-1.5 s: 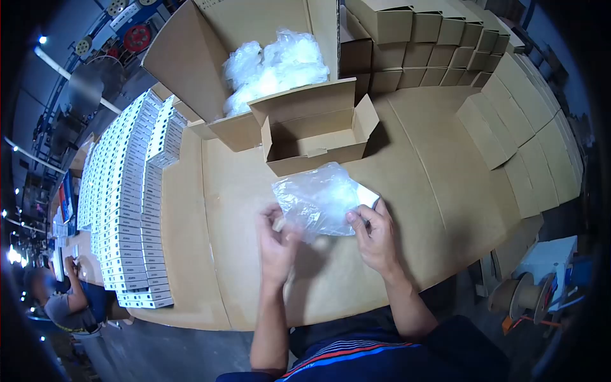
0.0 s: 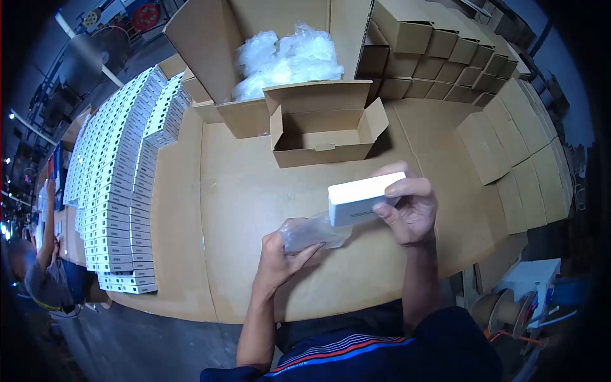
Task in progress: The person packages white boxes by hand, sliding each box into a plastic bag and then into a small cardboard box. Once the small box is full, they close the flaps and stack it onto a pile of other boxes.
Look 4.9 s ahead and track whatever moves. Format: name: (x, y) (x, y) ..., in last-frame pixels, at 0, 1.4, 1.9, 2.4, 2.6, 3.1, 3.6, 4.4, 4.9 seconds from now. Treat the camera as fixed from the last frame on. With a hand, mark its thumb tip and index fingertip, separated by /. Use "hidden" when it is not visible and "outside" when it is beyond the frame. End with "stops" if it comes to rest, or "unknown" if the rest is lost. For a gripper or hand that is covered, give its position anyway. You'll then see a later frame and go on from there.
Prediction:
white box: (365, 199) (326, 198) (296, 212) (296, 220) (306, 223) (317, 221) (313, 224) (310, 229) (308, 223)
clear plastic bag: (315, 233) (308, 236) (304, 237) (297, 224) (304, 220) (314, 218) (313, 222) (307, 226) (306, 225)
left hand: (320, 244)/(311, 226) (310, 244)/(302, 226) (275, 224)/(291, 222) (264, 226)/(276, 202) (270, 228)/(273, 198) (293, 219)/(302, 215) (291, 219)/(302, 220) (273, 215)/(283, 202) (304, 231)/(302, 216)
right hand: (374, 208)/(390, 187) (354, 207)/(339, 208) (319, 199)/(296, 184) (327, 211)/(322, 207) (335, 208)/(331, 203) (340, 204)/(337, 196) (328, 211)/(313, 212) (318, 237)/(312, 220) (329, 235)/(320, 223)

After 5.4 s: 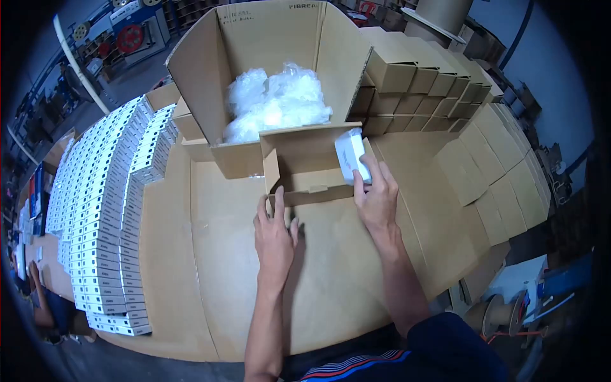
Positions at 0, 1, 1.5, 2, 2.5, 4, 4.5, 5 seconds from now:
white box: hidden hidden (136, 166) (140, 181) (257, 125) (297, 91) (326, 213) (336, 253)
clear plastic bag: hidden hidden hidden hidden hidden (269, 131) (303, 252) (301, 267)
left hand: (294, 222)/(279, 189) (180, 206)/(154, 187) (147, 186)/(138, 167) (142, 191)/(138, 180) (239, 167)/(233, 151) (256, 115)/(252, 120) (263, 241)/(285, 244) (271, 259)/(291, 265)
right hand: (358, 172)/(363, 159) (263, 185)/(270, 146) (156, 174)/(146, 148) (157, 183)/(151, 148) (265, 127)/(250, 128) (292, 126)/(295, 120) (321, 233)/(315, 236) (317, 268)/(317, 264)

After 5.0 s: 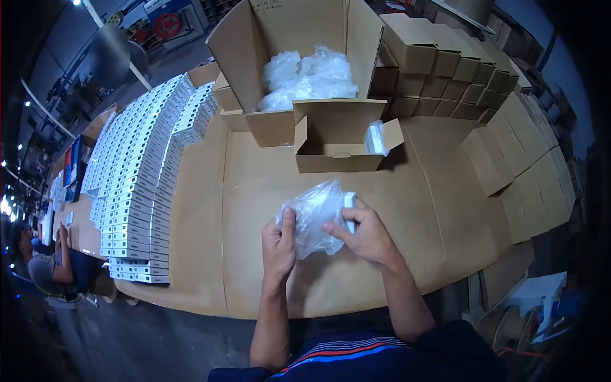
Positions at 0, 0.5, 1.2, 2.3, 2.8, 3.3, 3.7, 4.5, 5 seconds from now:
white box: (347, 210) (342, 193) (343, 204) (353, 219) (354, 219) (358, 207) (329, 181) (323, 206) (308, 210)
clear plastic bag: (313, 220) (320, 218) (319, 229) (322, 234) (316, 224) (313, 223) (326, 233) (325, 239) (313, 230)
left hand: (286, 207)/(305, 217) (275, 211)/(272, 203) (288, 215)/(296, 235) (310, 207)/(314, 189) (264, 189)/(260, 172) (322, 236)/(308, 218) (329, 243)/(318, 224) (329, 246)/(319, 225) (289, 223)/(300, 213)
right hand: (327, 221)/(330, 221) (348, 196)/(345, 211) (338, 224)/(336, 220) (351, 235)/(354, 238) (350, 235)/(352, 235) (363, 223)/(352, 214) (346, 187)/(365, 170) (328, 195)/(334, 182) (338, 209)/(339, 194)

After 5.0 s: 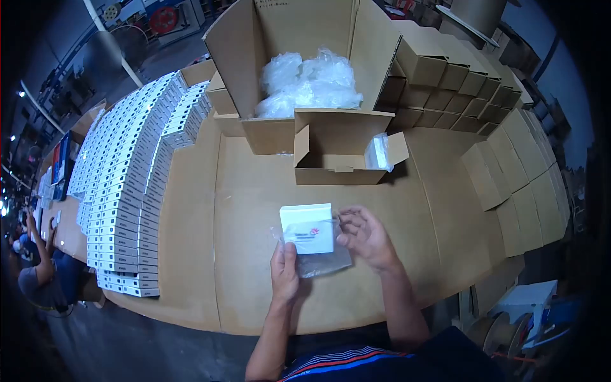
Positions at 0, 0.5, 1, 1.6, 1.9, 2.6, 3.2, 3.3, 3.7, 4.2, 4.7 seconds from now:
white box: (307, 228) (321, 240) (328, 248) (325, 249) (329, 250) (353, 203) (377, 144) (378, 146) (373, 151) stops
clear plastic bag: (313, 249) (321, 239) (323, 243) (321, 245) (326, 249) (349, 201) (376, 139) (376, 141) (373, 148) (369, 152) (369, 152)
left hand: (288, 242)/(299, 230) (286, 241)/(296, 217) (312, 241)/(315, 235) (293, 235)/(302, 227) (323, 258)/(321, 241) (323, 238)/(302, 202) (309, 204)/(304, 164) (307, 203)/(301, 165) (309, 204)/(300, 167) (312, 203)/(301, 164) (210, 178)/(199, 168)
right hand: (341, 229)/(342, 212) (351, 232)/(348, 225) (349, 229)/(350, 225) (332, 259)/(330, 242) (338, 260)/(334, 244) (372, 217)/(377, 207) (380, 157)/(385, 149) (378, 158)/(385, 151) (373, 158)/(378, 159) (368, 176)/(380, 153) (293, 151)/(292, 108)

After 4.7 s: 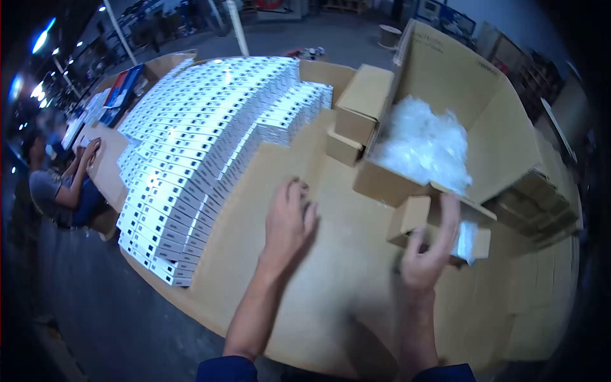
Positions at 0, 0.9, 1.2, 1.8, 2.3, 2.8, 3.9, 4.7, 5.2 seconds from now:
white box: (275, 121) (279, 144) (362, 185) (486, 120) (468, 106) (476, 116) (478, 279) (444, 312) (455, 323)
clear plastic bag: hidden hidden hidden hidden (451, 103) (460, 113) (439, 307) (407, 321) (411, 327)
bunch of clear plastic bags: (409, 119) (409, 119) (409, 119) (418, 115) (448, 97) (435, 96) (428, 122) stops
left hand: (313, 207)/(306, 190) (276, 166)/(278, 152) (343, 225)/(345, 204) (413, 119)/(409, 116) (443, 91)/(438, 96) (429, 83)/(423, 87) (422, 278)/(418, 280) (378, 309)/(388, 298) (407, 326)/(401, 323)
right hand: (423, 230)/(446, 194) (299, 154)/(302, 133) (364, 194)/(350, 188) (482, 133)/(481, 110) (450, 105)/(452, 107) (464, 117)/(463, 119) (471, 293)/(454, 290) (441, 311)/(428, 323) (430, 338)/(435, 317)

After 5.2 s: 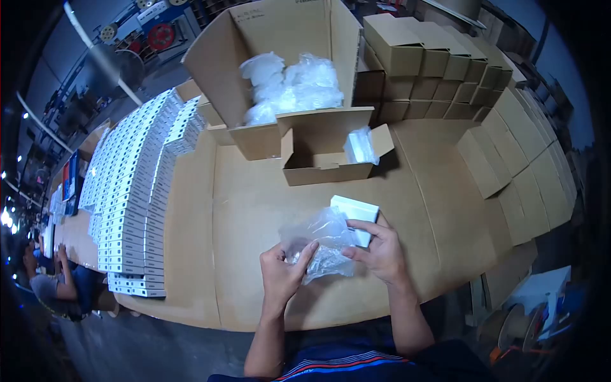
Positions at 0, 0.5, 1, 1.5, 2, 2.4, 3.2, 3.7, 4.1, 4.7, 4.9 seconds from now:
white box: (353, 219) (340, 216) (336, 223) (340, 222) (341, 239) (356, 225) (353, 199) (343, 209) (339, 205) (325, 198) (320, 201)
clear plastic bag: (319, 244) (309, 242) (319, 249) (324, 245) (314, 253) (316, 227) (312, 246) stops
left hand: (314, 244)/(311, 245) (287, 243)/(278, 234) (308, 234)/(301, 228) (313, 230)/(309, 228) (305, 221)/(306, 197) (301, 238)/(287, 207) (322, 254)/(297, 235) (318, 254)/(292, 235) stops
right hand: (344, 248)/(346, 226) (331, 234)/(336, 229) (327, 244)/(332, 235) (332, 240)/(338, 232) (335, 257)/(340, 251) (341, 247)/(347, 240) (365, 209)/(384, 177) (355, 223)/(366, 196) (351, 212)/(353, 200) (343, 203)/(337, 192) (340, 211)/(329, 206)

